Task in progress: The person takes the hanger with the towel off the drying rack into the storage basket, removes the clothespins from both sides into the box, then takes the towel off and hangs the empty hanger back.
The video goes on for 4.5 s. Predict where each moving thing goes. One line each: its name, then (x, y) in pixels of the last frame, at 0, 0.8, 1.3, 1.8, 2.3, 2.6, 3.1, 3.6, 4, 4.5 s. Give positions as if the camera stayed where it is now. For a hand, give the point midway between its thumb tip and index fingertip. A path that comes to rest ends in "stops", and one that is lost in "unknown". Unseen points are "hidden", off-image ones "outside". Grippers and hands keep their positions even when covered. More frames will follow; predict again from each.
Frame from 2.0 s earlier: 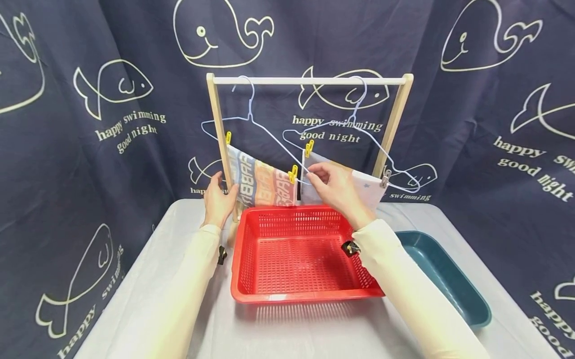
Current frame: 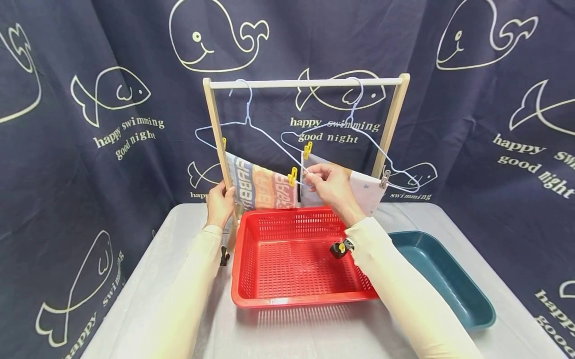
light blue wire hanger: (249, 127) (253, 113) (263, 101) (284, 90) (300, 90) (307, 92) (313, 103) (304, 124) (297, 140) (293, 149)
striped towel with lettering: (260, 186) (263, 180) (270, 176) (286, 176) (298, 178) (302, 182) (308, 190) (306, 209) (306, 223) (304, 228)
yellow clothespin: (293, 177) (300, 165) (314, 159) (338, 153) (356, 157) (363, 161) (372, 169) (370, 182) (367, 192) (366, 194)
yellow clothespin: (224, 145) (224, 133) (227, 127) (241, 120) (253, 121) (257, 124) (261, 134) (255, 157) (252, 178) (249, 189)
left hand: (239, 186) (239, 187) (239, 187) (239, 188) (239, 187) (236, 185) (202, 171) (214, 145) (228, 153) (232, 172)
right hand: (312, 175) (320, 162) (336, 155) (361, 149) (379, 153) (387, 155) (397, 163) (394, 175) (390, 183) (387, 183)

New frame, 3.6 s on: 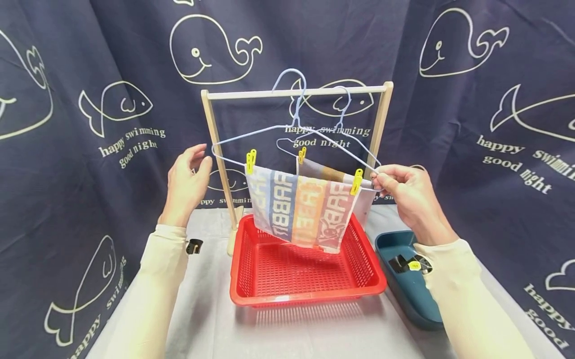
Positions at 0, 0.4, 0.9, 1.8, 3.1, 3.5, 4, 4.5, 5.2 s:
light blue wire hanger: (296, 130) (290, 145) (287, 154) (289, 170) (286, 174) (292, 176) stops
striped towel with lettering: (300, 209) (300, 223) (298, 229) (297, 242) stops
yellow clothespin: (357, 182) (355, 191) (354, 193) (352, 203) (350, 204) (353, 207) stops
yellow clothespin: (251, 162) (248, 181) (245, 192) (244, 210) (242, 215) (246, 215) stops
left hand: (211, 151) (225, 157) (229, 176) (226, 197) (224, 200) (229, 200) stops
right hand: (379, 174) (375, 182) (373, 183) (371, 191) (368, 201) (363, 203) (359, 204) (357, 208) (358, 209)

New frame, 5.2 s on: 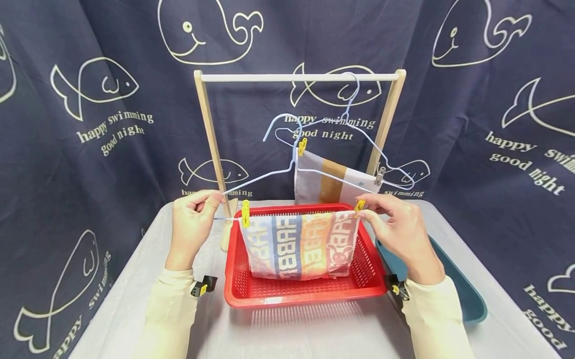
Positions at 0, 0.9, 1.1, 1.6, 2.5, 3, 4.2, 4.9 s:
yellow clothespin: (360, 207) (360, 210) (361, 210) (361, 210) (363, 209) (365, 210) (372, 200) (402, 195)
right hand: (366, 208) (369, 205) (369, 205) (369, 205) (373, 203) (375, 203) (381, 198) (414, 191)

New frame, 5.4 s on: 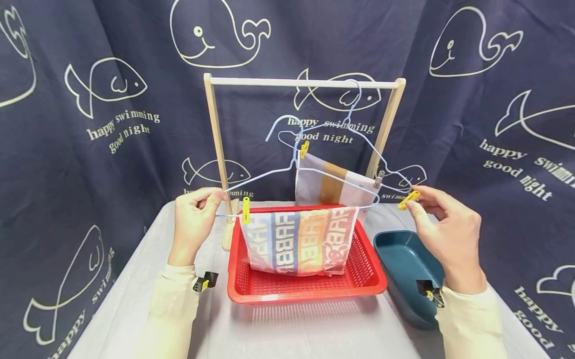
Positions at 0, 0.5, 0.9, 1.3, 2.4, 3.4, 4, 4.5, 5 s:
yellow clothespin: (409, 200) (418, 210) (421, 216) (422, 221) (414, 235) (411, 252) (405, 262) (390, 260) (390, 260)
right hand: (419, 195) (427, 204) (429, 213) (426, 219) (418, 232) (415, 248) (415, 252) (417, 251) (419, 248)

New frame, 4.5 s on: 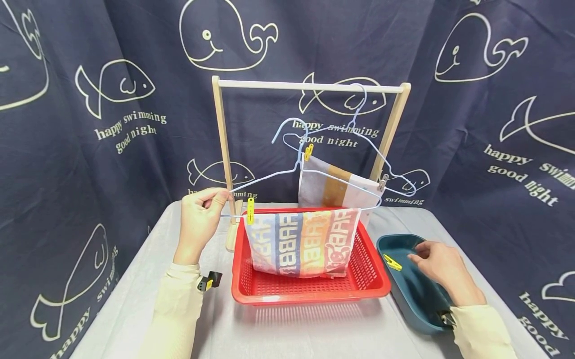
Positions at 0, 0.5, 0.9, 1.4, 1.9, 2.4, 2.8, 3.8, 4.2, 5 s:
striped towel with lettering: (302, 242) (302, 242) (302, 243) (303, 243) (304, 241) (304, 243) (301, 244) (294, 249) stops
right hand: (421, 255) (422, 252) (422, 246) (410, 225) (376, 210) (328, 206) (301, 203) (258, 207) stops

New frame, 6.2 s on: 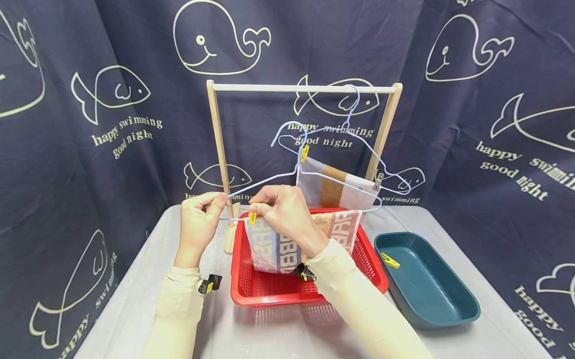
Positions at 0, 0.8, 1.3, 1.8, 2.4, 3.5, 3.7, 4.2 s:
striped towel with lettering: (287, 249) (294, 248) (298, 248) (301, 246) stops
yellow clothespin: (253, 215) (263, 204) (278, 204) (302, 206) (343, 214) (414, 214) (413, 219) (411, 232)
right hand: (255, 207) (267, 203) (282, 202) (306, 205) (351, 211) (420, 211) (418, 215) (416, 229)

